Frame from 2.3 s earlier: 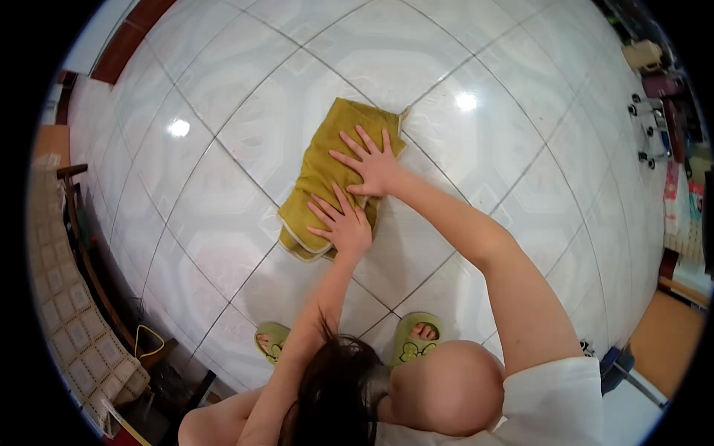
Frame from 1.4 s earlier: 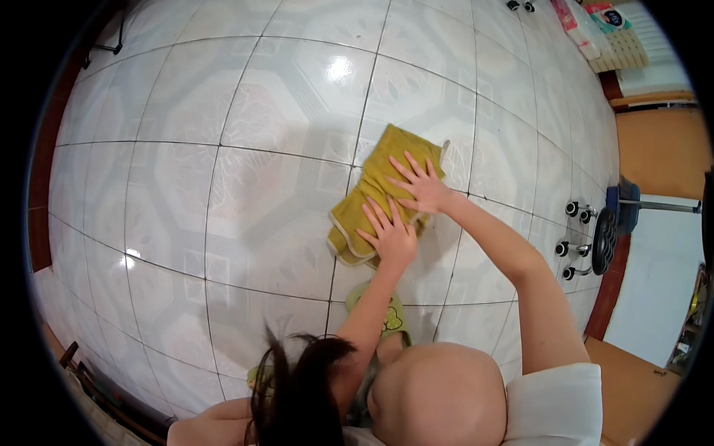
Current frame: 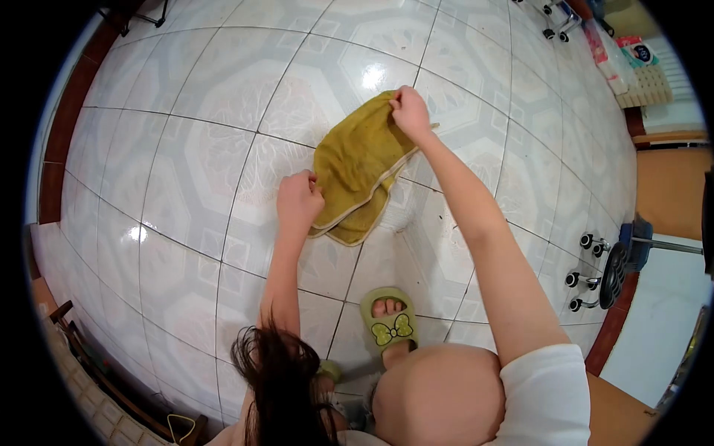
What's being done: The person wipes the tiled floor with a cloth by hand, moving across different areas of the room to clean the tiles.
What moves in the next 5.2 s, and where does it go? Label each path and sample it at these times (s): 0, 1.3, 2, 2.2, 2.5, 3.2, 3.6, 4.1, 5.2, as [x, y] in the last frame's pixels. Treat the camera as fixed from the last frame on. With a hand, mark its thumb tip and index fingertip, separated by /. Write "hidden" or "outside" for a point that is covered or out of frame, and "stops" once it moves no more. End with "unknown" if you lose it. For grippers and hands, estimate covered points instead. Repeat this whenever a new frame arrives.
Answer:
yellow-green cleaning cloth: [359, 165] [257, 122] [162, 208] [163, 208] [163, 210] [165, 205] [168, 187] [158, 109] [154, 59]
left hand: [317, 187]/[312, 180] [169, 234]/[165, 223] [157, 258]/[148, 248] [173, 268]/[163, 258] [167, 268]/[164, 263] [177, 223]/[162, 206] [188, 214]/[169, 197] [177, 106]/[152, 113] [153, 68]/[150, 54]
right hand: [392, 102]/[397, 98] outside [171, 144]/[168, 132] [194, 142]/[192, 132] [192, 140]/[188, 132] [174, 188]/[160, 172] [169, 193]/[154, 185] [153, 111]/[139, 116] [157, 57]/[155, 47]

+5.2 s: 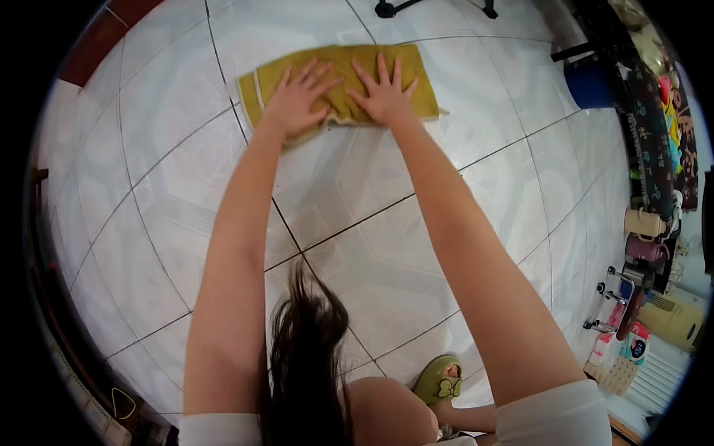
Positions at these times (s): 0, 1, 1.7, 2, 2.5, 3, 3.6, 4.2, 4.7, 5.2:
yellow-green cleaning cloth: [338, 89] [415, 111] [518, 139] [518, 144] [441, 49] [470, 33] [533, 153] [527, 117] [510, 50] [517, 35]
left hand: [326, 105]/[341, 73] [434, 135]/[404, 103] [527, 172]/[516, 140] [526, 176]/[512, 145] [460, 55]/[437, 41] [473, 53]/[468, 24] [535, 185]/[539, 157] [534, 140]/[527, 109] [523, 64]/[509, 40] [525, 47]/[519, 25]
right hand: [345, 92]/[354, 62] [411, 114]/[397, 86] [519, 149]/[514, 123] [518, 155]/[514, 130] [432, 44]/[417, 30] [475, 34]/[473, 17] [539, 170]/[542, 146] [527, 124]/[532, 101] [511, 53]/[509, 35] [521, 34]/[520, 22]

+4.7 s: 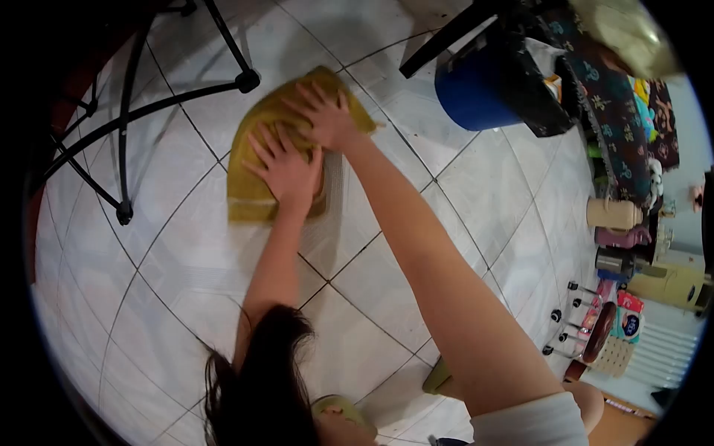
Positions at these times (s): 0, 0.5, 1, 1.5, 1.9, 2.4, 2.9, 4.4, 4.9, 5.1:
yellow-green cleaning cloth: [287, 134] [307, 85] [408, 231] [416, 255] [370, 180] [366, 135] [481, 237] [330, 131] [337, 188] [337, 189]
left hand: [314, 147]/[275, 122] [323, 100]/[303, 65] [430, 267]/[423, 229] [429, 284]/[421, 249] [385, 196]/[353, 170] [382, 159]/[361, 123] [492, 268]/[495, 237] [375, 170]/[360, 120] [336, 228]/[323, 198] [338, 230]/[326, 198]
right hand: [294, 133]/[284, 101] [313, 77]/[315, 49] [424, 236]/[426, 202] [426, 255]/[426, 225] [364, 175]/[353, 142] [374, 129]/[369, 98] [490, 245]/[495, 218] [359, 105]/[356, 86] [375, 188]/[361, 163] [375, 192]/[360, 169]

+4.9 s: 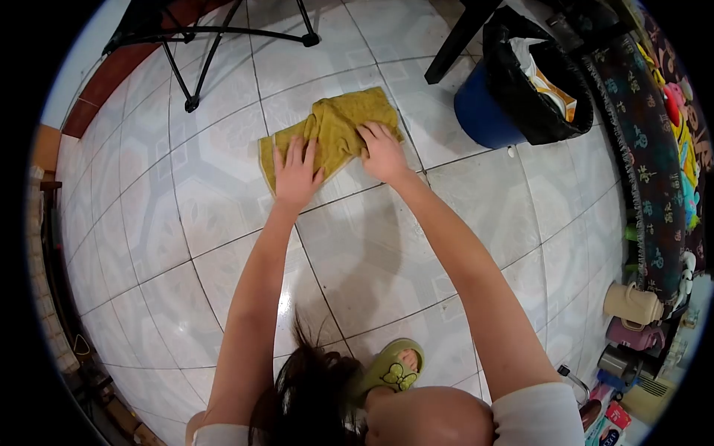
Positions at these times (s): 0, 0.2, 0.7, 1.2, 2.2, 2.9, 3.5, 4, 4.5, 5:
yellow-green cleaning cloth: [331, 134] [333, 138] [347, 196] [356, 268] [250, 273] [269, 269] [322, 264] [480, 291] [509, 301] [570, 251]
left hand: [321, 168]/[317, 137] [322, 171]/[321, 141] [330, 215]/[335, 186] [353, 291]/[359, 265] [242, 300]/[243, 274] [289, 295]/[264, 275] [339, 298]/[309, 273] [479, 324]/[477, 297] [492, 321]/[501, 299] [572, 262]/[577, 230]
right hand: [361, 145]/[356, 123] [364, 153]/[358, 131] [379, 209]/[376, 182] [370, 290]/[363, 254] [256, 306]/[242, 266] [280, 283]/[249, 268] [326, 280]/[298, 260] [489, 305]/[482, 283] [519, 305]/[515, 293] [588, 241]/[574, 224]

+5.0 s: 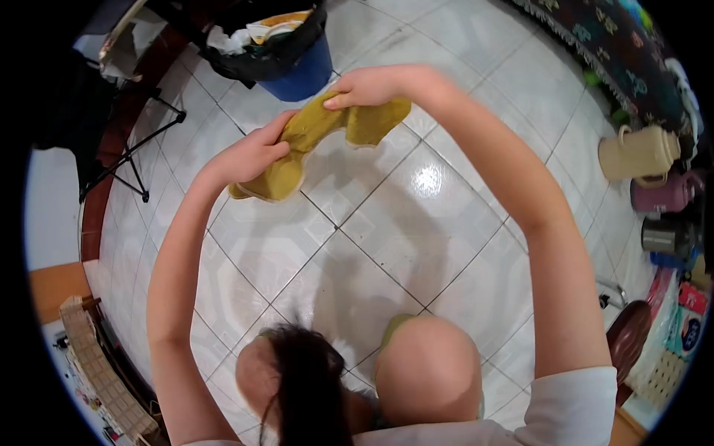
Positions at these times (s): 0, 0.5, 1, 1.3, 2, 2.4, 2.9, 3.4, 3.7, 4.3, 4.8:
yellow-green cleaning cloth: [310, 134] [309, 147] [275, 175] [256, 145] [272, 114] [341, 116] [411, 197] [334, 121] [359, 77] [435, 131] [417, 204]
left hand: [288, 146]/[302, 112] [291, 172]/[291, 152] [279, 208]/[266, 191] [267, 160]/[253, 146] [281, 134]/[270, 116] [350, 143]/[345, 118] [404, 236]/[415, 207] [353, 145]/[333, 123] [373, 94]/[363, 70] [418, 153]/[437, 134] [400, 243]/[415, 217]
right hand: [324, 108]/[328, 104] [329, 156]/[325, 138] [281, 185]/[263, 162] [259, 143]/[250, 122] [281, 110]/[273, 99] [361, 112]/[352, 96] [435, 207]/[429, 183] [335, 115]/[321, 105] [371, 68]/[362, 57] [449, 138]/[450, 119] [431, 211]/[429, 188]

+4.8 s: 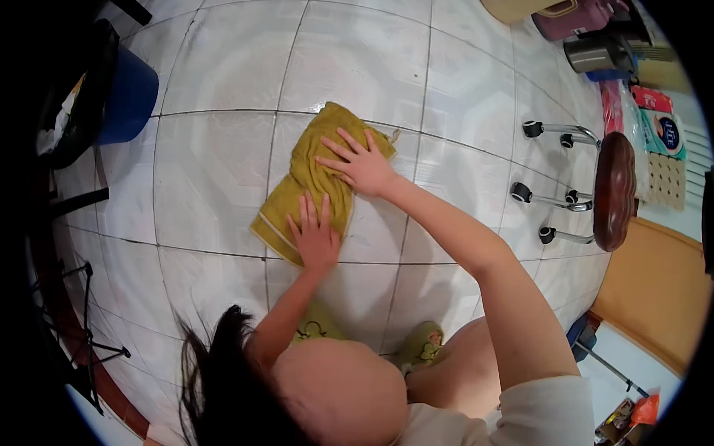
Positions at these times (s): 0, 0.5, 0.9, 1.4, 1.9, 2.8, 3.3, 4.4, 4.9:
yellow-green cleaning cloth: [318, 181] [460, 239] [473, 247] [482, 244] [477, 249] [504, 257] [538, 248] [240, 127] [242, 135]
left hand: [330, 228]/[325, 196] [462, 275]/[471, 251] [463, 274]/[483, 255] [469, 252]/[473, 223] [445, 241]/[452, 232] [481, 242]/[483, 237] [434, 250]/[441, 245] [224, 190]/[220, 182] [245, 161]/[235, 132]
right hand: [336, 176]/[317, 157] [477, 245]/[471, 227] [493, 250]/[491, 236] [493, 221]/[492, 212] [505, 255]/[503, 249] [539, 271]/[539, 267] [586, 239]/[587, 232] [313, 84]/[325, 68] [252, 141]/[249, 107]

